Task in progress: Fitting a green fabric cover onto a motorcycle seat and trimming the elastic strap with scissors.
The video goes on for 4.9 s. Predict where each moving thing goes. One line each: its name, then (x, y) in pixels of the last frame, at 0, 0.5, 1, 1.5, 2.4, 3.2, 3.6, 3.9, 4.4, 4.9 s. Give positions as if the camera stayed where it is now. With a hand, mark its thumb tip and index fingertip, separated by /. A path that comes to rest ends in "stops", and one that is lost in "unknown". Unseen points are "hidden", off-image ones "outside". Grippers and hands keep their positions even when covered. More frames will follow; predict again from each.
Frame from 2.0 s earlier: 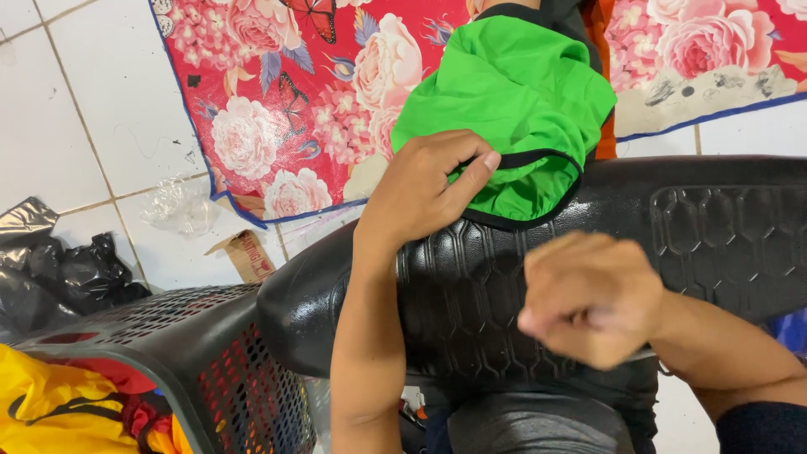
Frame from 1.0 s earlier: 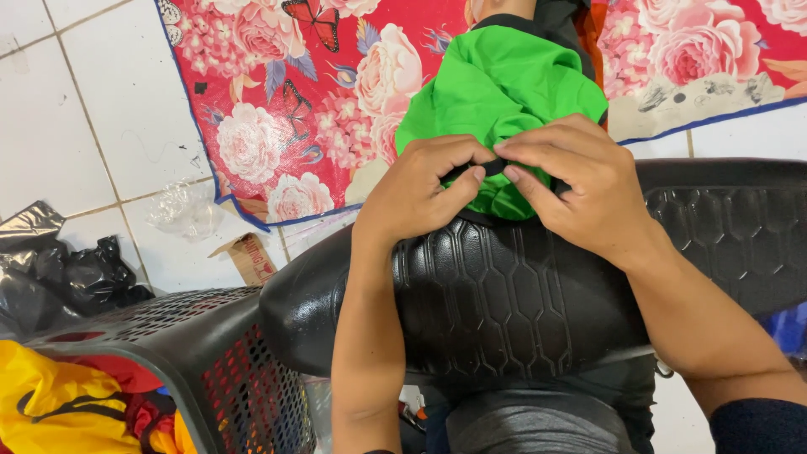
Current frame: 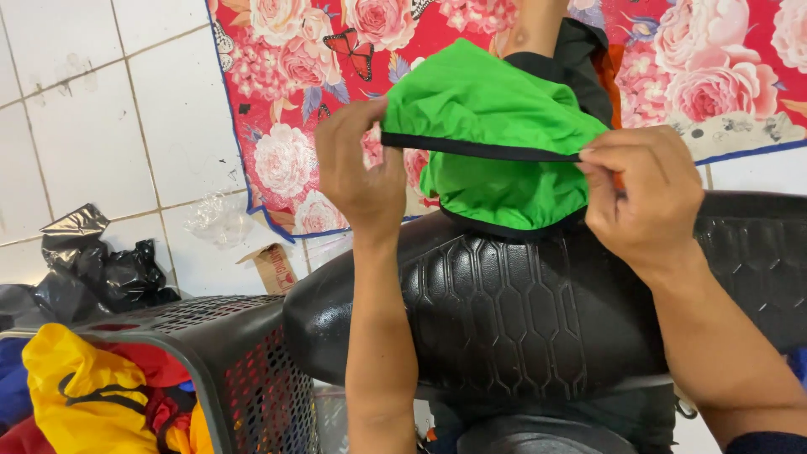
green fabric seat cover with black elastic trim: (496, 136) (521, 125) (492, 124) (493, 124) (503, 126) (506, 126) (509, 122) (516, 117) (518, 115) (512, 116)
left hand: (391, 133)/(382, 106) (338, 144)/(311, 106) (420, 146)/(415, 110) (522, 147)/(559, 129) (505, 189)/(509, 166) (500, 158)/(509, 175) (499, 146)/(511, 159) (514, 152)/(520, 159) (526, 161)/(529, 160) (525, 161)/(530, 161)
right hand: (590, 155)/(595, 157) (715, 86)/(727, 72) (619, 126)/(625, 110) (548, 165)/(550, 161) (587, 140)/(577, 150) (562, 143)/(556, 153) (562, 148)/(564, 144) (547, 167)/(548, 165) (554, 163)/(557, 168) (555, 168)/(558, 162)

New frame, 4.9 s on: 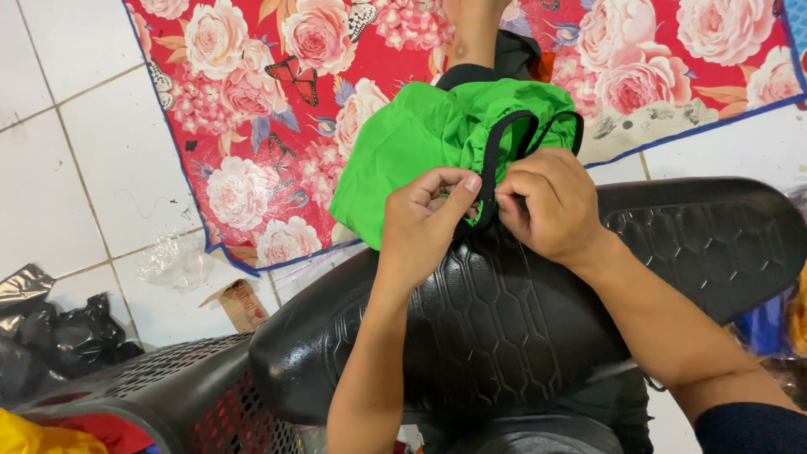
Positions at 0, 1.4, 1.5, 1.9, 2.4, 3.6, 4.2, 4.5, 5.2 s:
green fabric seat cover with black elastic trim: (451, 141) (451, 141) (452, 142) (453, 141) (452, 139) (457, 158) (496, 172) (484, 170) (465, 169)
small black-handled scissors: (656, 383) (656, 383) (656, 383) (656, 383) (656, 383) (656, 383) (656, 383) (662, 390) (656, 414)
left hand: (471, 183)/(477, 181) (473, 180)/(480, 178) (473, 180)/(479, 177) (474, 179)/(482, 180) (473, 179)/(483, 182) (421, 195)/(402, 167) (488, 194)/(493, 184) (496, 198)/(494, 182) (494, 201)/(493, 181)
right hand: (497, 190)/(501, 181) (504, 171)/(504, 175) (507, 168)/(504, 173) (511, 165)/(508, 172) (514, 170)/(510, 178) (712, 356)/(702, 373) (666, 404)/(653, 397) (649, 404)/(663, 398) (650, 432)/(664, 429)

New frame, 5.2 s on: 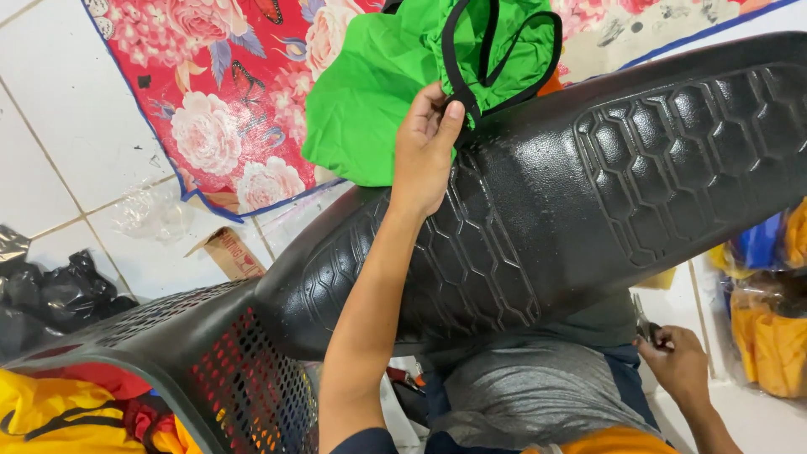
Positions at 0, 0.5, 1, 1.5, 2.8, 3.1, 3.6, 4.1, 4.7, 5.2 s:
green fabric seat cover with black elastic trim: (422, 73) (406, 74) (400, 58) (407, 29) (419, 24) stops
small black-handled scissors: (647, 327) (778, 352) outside (515, 31) (498, 54) (497, 53) (500, 50) stops
left hand: (458, 109)/(457, 86) (450, 103)/(436, 89) (443, 91)/(434, 43) (454, 78)/(434, 32) (457, 91)/(454, 36) stops
right hand: (640, 344)/(655, 340) (755, 330)/(739, 341) (544, 41)/outside (524, 91)/(544, 40) (522, 103)/(530, 55) (524, 102)/(532, 53) (528, 96)/(535, 54) (527, 92)/(538, 55) (526, 88)/(539, 56) (529, 86)/(542, 58)

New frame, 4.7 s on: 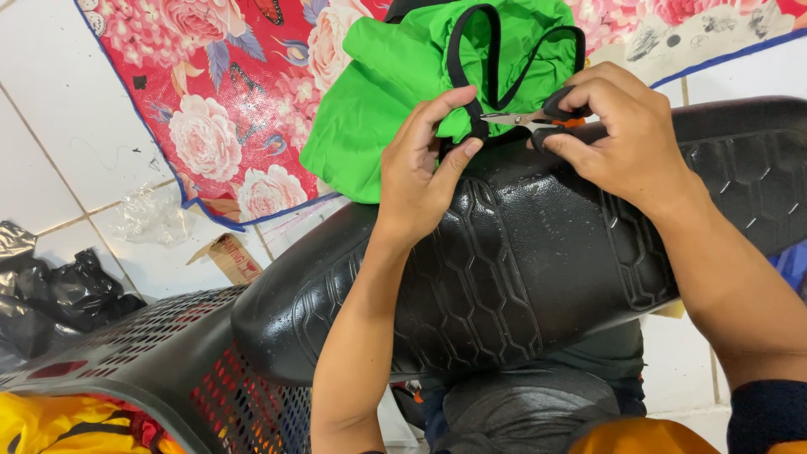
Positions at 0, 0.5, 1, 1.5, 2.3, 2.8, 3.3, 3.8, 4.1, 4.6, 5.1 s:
small black-handled scissors: (530, 120) (532, 117) (531, 123) (514, 127) (511, 127) (518, 126) (523, 124) (513, 124) (514, 125) (514, 126) (524, 118)
left hand: (478, 147)/(469, 95) (476, 146)/(470, 95) (464, 140)/(446, 91) (467, 138)/(437, 95) (472, 138)/(440, 93) (471, 137)/(441, 95) (471, 137)/(443, 96) stops
right hand: (551, 140)/(569, 111) (555, 136)/(572, 111) (549, 148)/(570, 115) (531, 159)/(555, 120) (532, 155)/(554, 122) (536, 149)/(558, 126) (537, 153)/(562, 116) (533, 155)/(552, 117) (533, 151)/(554, 121) (530, 149)/(554, 129) (540, 145)/(563, 116)

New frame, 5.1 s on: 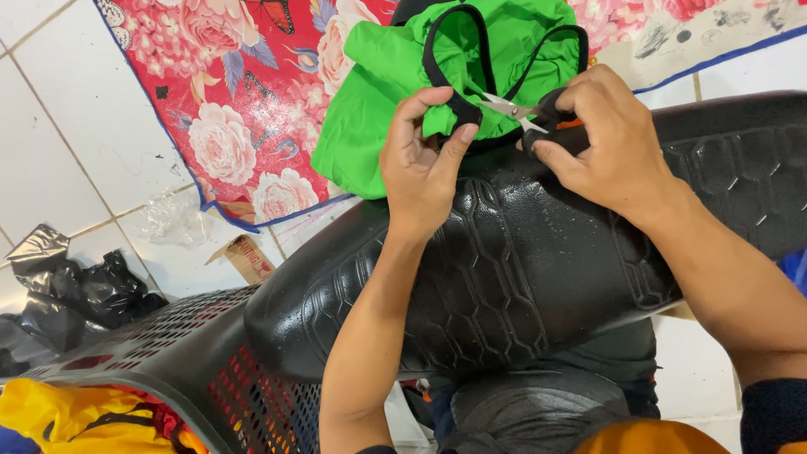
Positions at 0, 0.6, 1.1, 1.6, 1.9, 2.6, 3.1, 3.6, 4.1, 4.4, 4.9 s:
small black-handled scissors: (523, 116) (515, 121) (518, 119) (538, 135) (537, 123) (525, 123) (533, 116) (527, 120) (523, 124) (525, 122) (524, 130)
left hand: (472, 133)/(447, 96) (475, 136)/(457, 98) (475, 135)/(457, 96) (460, 131)/(436, 80) (462, 130)/(432, 79) (473, 131)/(444, 83) (474, 130)/(446, 83) (475, 129)/(448, 82) (478, 131)/(457, 89) (476, 130)/(454, 85) (470, 126)/(442, 83)
right hand: (540, 143)/(561, 113) (537, 145)/(554, 116) (540, 138)/(556, 118) (550, 162)/(566, 134) (549, 150)/(572, 122) (543, 149)/(571, 125) (550, 144)/(577, 121) (545, 149)/(572, 119) (541, 152)/(564, 123) (542, 146)/(565, 125) (533, 149)/(568, 121)

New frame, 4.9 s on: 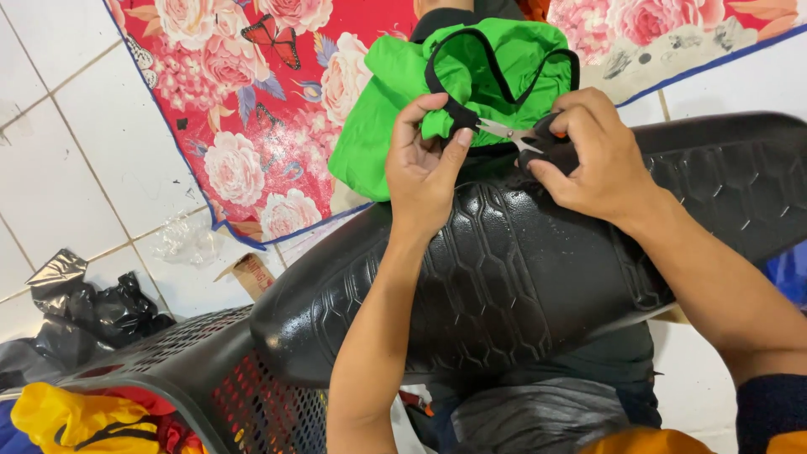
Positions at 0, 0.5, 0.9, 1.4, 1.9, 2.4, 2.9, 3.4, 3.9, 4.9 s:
small black-handled scissors: (518, 137) (515, 127) (514, 133) (521, 122) (532, 122) (522, 135) (509, 132) (506, 134) (502, 134) (487, 145)
left hand: (469, 132)/(443, 95) (469, 129)/(449, 99) (467, 126)/(453, 103) (480, 127)/(455, 105) (484, 135)/(461, 107) (463, 134)/(434, 107) (456, 138)/(431, 120) (458, 137)/(433, 125) (452, 131)/(436, 124) (453, 112)/(453, 119)
right hand: (527, 154)/(558, 129) (534, 153)/(556, 124) (532, 161)/(552, 132) (537, 149)/(560, 124) (541, 144)/(570, 118) (538, 144)/(555, 120) (528, 157)/(547, 127) (522, 159)/(542, 127) (522, 166)/(540, 134) (485, 179)/(511, 171)

